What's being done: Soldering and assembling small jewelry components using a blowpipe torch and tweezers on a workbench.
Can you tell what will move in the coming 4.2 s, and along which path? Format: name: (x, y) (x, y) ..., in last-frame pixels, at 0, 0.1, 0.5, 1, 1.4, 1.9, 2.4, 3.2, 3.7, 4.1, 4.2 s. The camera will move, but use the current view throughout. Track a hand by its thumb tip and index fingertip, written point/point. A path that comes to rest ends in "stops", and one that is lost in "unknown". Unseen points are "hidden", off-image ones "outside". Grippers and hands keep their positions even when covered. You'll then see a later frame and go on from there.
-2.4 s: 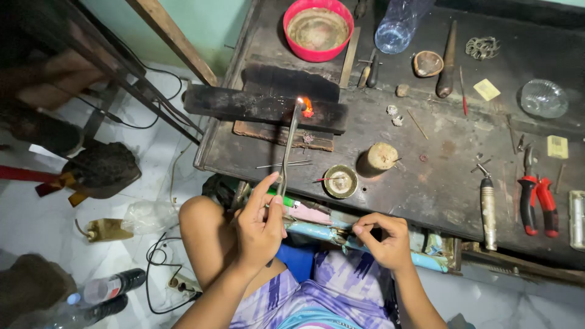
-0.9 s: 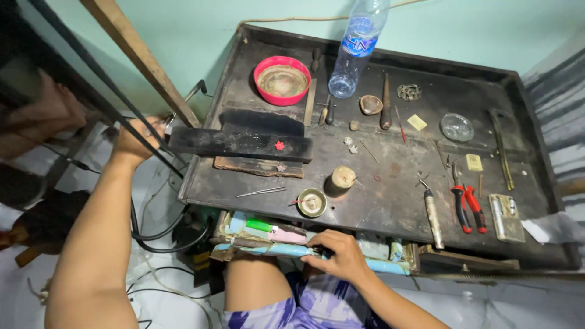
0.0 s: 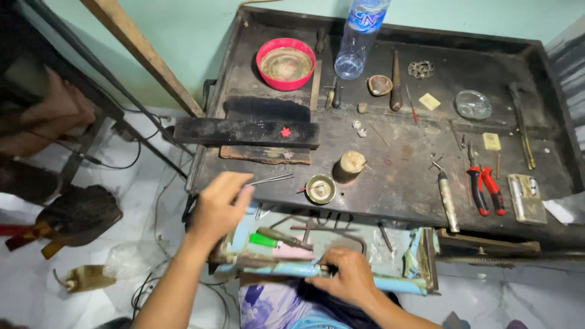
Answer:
light blue tool drawer: (324, 249) (326, 255) (325, 264) (326, 258) stops
steel tweezers: (268, 180) (270, 180) (267, 144) (266, 133) (267, 132) (270, 134) (286, 136) (315, 176) (320, 179) (309, 154) (308, 153)
small flower-shaped jewelry piece: (285, 132) (285, 132) (285, 132) (285, 132) (285, 132) (286, 132) (304, 128) (336, 173) (346, 181) (331, 145) (326, 142)
left hand: (248, 188)/(252, 178) (267, 189)/(267, 177) (255, 149)/(264, 145) (256, 137)/(262, 136) (255, 138)/(263, 134) (255, 142)/(265, 139) (276, 140)/(280, 134) (306, 178)/(302, 175) (300, 184)/(307, 182) (304, 160)/(304, 160) (302, 159)/(302, 160)
right hand: (307, 281)/(322, 268) (305, 296)/(321, 283) (302, 321)/(319, 302) (326, 290)/(321, 273) (325, 287)/(322, 271) (324, 283)/(323, 270) (325, 280)/(323, 267) (325, 275)/(326, 265) (328, 272)/(328, 261) stops

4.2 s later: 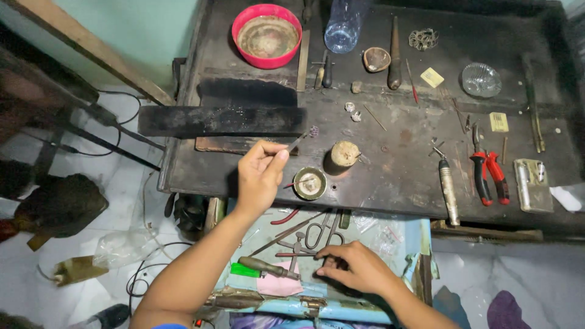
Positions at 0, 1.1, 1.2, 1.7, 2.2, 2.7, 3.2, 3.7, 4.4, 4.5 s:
steel tweezers: (292, 146) (239, 159) (240, 159) (251, 162) (253, 162) (279, 182) (327, 201) (277, 174) (269, 173) (270, 173)
small flower-shaped jewelry piece: (313, 132) (259, 146) stops
small flower-shaped jewelry piece: (271, 146) (271, 146) (271, 146) (271, 146) (271, 146) (297, 162) (347, 195) stops
left hand: (285, 153)/(285, 155) (234, 161)/(237, 157) (234, 162)/(238, 158) (244, 164)/(249, 161) (246, 164)/(252, 160) (267, 176)/(275, 177) (319, 201)/(327, 200) (269, 178)/(270, 177) (269, 174)/(267, 167) (270, 174)/(270, 167)
right hand: (316, 273)/(317, 259) (317, 266)/(318, 258) (317, 265)/(318, 257) (323, 254)/(325, 255) (322, 263)/(325, 263) (326, 263)/(328, 263) (337, 239)/(338, 237) (339, 215)/(342, 189) (343, 198)/(348, 188) (342, 198)/(348, 188)

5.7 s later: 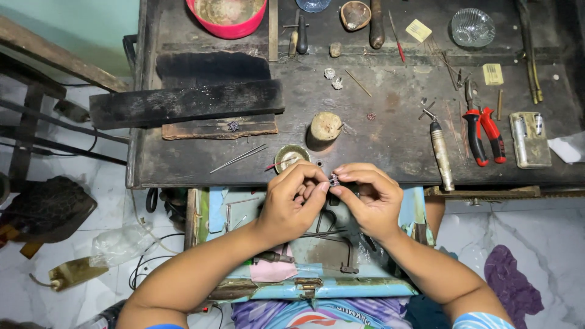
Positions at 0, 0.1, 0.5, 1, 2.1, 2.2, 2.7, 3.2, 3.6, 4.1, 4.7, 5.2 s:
small flower-shaped jewelry piece: (334, 180) (333, 180) (335, 181) (353, 156) (352, 154) (348, 155) (335, 177) (339, 175) (351, 154) (336, 169) (354, 162) (355, 164)
left hand: (323, 182)/(324, 182) (322, 182)/(324, 182) (320, 183)/(323, 185) (326, 170)/(327, 170) (331, 172)/(329, 179) (328, 172)/(324, 181) (326, 179)/(330, 177) (327, 181)/(330, 179) (331, 173)/(330, 174) (329, 172)/(331, 171) (327, 173)/(329, 171) (271, 144)/(269, 136)
right hand: (332, 187)/(341, 179) (331, 187)/(341, 179) (333, 185)/(340, 176) (351, 161)/(357, 151) (355, 159)/(361, 153) (350, 162)/(357, 156) (333, 180)/(338, 173) (346, 172)/(348, 166) (351, 160)/(356, 149) (337, 174)/(340, 165) (357, 168)/(359, 163) (358, 172)/(361, 164)

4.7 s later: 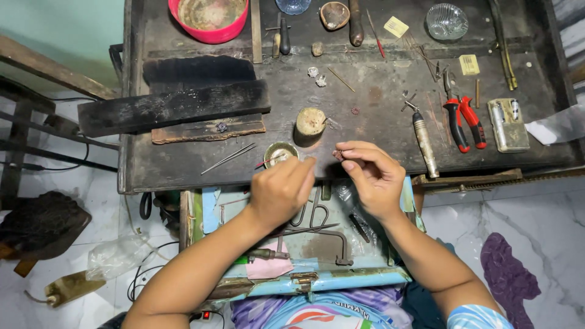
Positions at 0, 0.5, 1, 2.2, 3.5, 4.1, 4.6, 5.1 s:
small flower-shaped jewelry piece: (338, 154) (339, 157) (345, 145) (334, 136) (338, 131) (318, 131) stops
slim metal hand file: hidden (269, 210) hidden (275, 210) (307, 159) (306, 150) (310, 142) (312, 141)
left hand: (313, 167)/(315, 164) (256, 141)/(253, 133) (304, 234)/(305, 238) (251, 235)/(252, 230) (304, 194)/(304, 161) (303, 181)/(308, 154) (303, 174)/(312, 150) (306, 175)/(315, 151)
right hand: (341, 160)/(343, 155) (341, 163)/(344, 156) (346, 151)/(353, 144) (330, 141)/(340, 135) (339, 142)/(344, 137) (321, 135)/(321, 134) stops

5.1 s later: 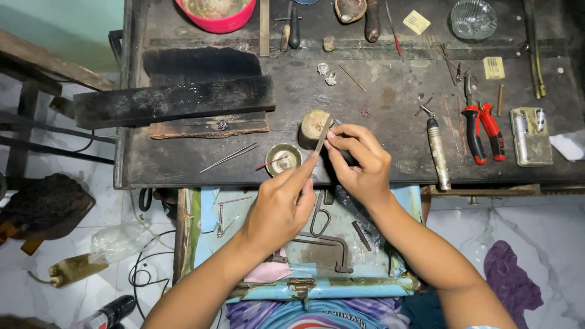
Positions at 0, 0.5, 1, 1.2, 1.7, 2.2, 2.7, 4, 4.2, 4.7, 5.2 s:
small flower-shaped jewelry piece: (327, 136) (326, 135) (325, 135) (327, 135) (325, 137) (365, 145) (394, 150) (352, 182) (343, 185) (341, 183) (355, 176)
slim metal hand file: (318, 149) (313, 153) (315, 145) (308, 146) (316, 147) (307, 252) (313, 239) (335, 186) (332, 180) (338, 168) (323, 165)
left hand: (309, 183)/(320, 157) (304, 186)/(315, 161) (309, 169)/(320, 145) (302, 172)/(309, 143) (305, 167)/(315, 137) (295, 244)/(319, 246) (306, 248)/(315, 234) (315, 224)/(322, 191) (314, 219)/(322, 186) (321, 205)/(328, 174) (303, 202)/(312, 173)
right hand: (329, 140)/(330, 142) (329, 139)/(330, 141) (330, 139)/(330, 141) (330, 139)/(330, 139) (329, 140)/(330, 141) (375, 151)/(382, 142) (412, 157)/(431, 141) (349, 188)/(363, 185) (343, 193)/(354, 189) (343, 191)/(352, 186) (361, 184)/(360, 178)

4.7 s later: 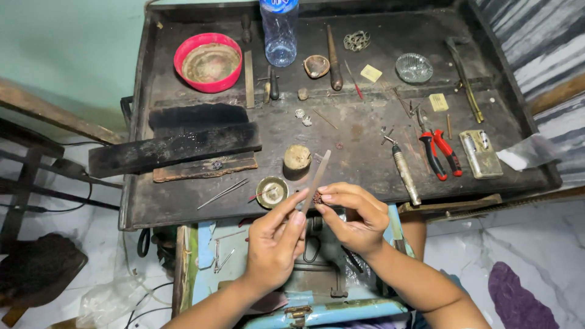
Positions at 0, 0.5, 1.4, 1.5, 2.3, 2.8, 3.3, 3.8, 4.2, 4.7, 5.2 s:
small flower-shaped jewelry piece: (317, 197) (329, 192) (344, 195) (344, 197) (343, 186) (340, 183) (346, 182) (336, 196) stops
slim metal hand file: (314, 186) (301, 184) (303, 258) (300, 256) (301, 256) (302, 256) (310, 246) (316, 211) (324, 212) (327, 204) (320, 199)
left hand: (302, 218)/(307, 193) (287, 217)/(292, 191) (294, 264)/(291, 262) (292, 262)/(291, 258) (287, 264)/(283, 262) (286, 266)/(288, 260) (293, 257)/(308, 248) (310, 230)/(317, 215) (319, 231)/(324, 217) (324, 221)/(329, 207) (316, 220)/(322, 204)
right hand: (319, 205)/(326, 199) (334, 198)/(333, 193) (352, 198)/(360, 179) (351, 198)/(360, 179) (346, 193)/(357, 179) (346, 189)/(347, 184) (346, 185)/(350, 181) (336, 199)/(337, 198) (337, 199)/(338, 201) stops

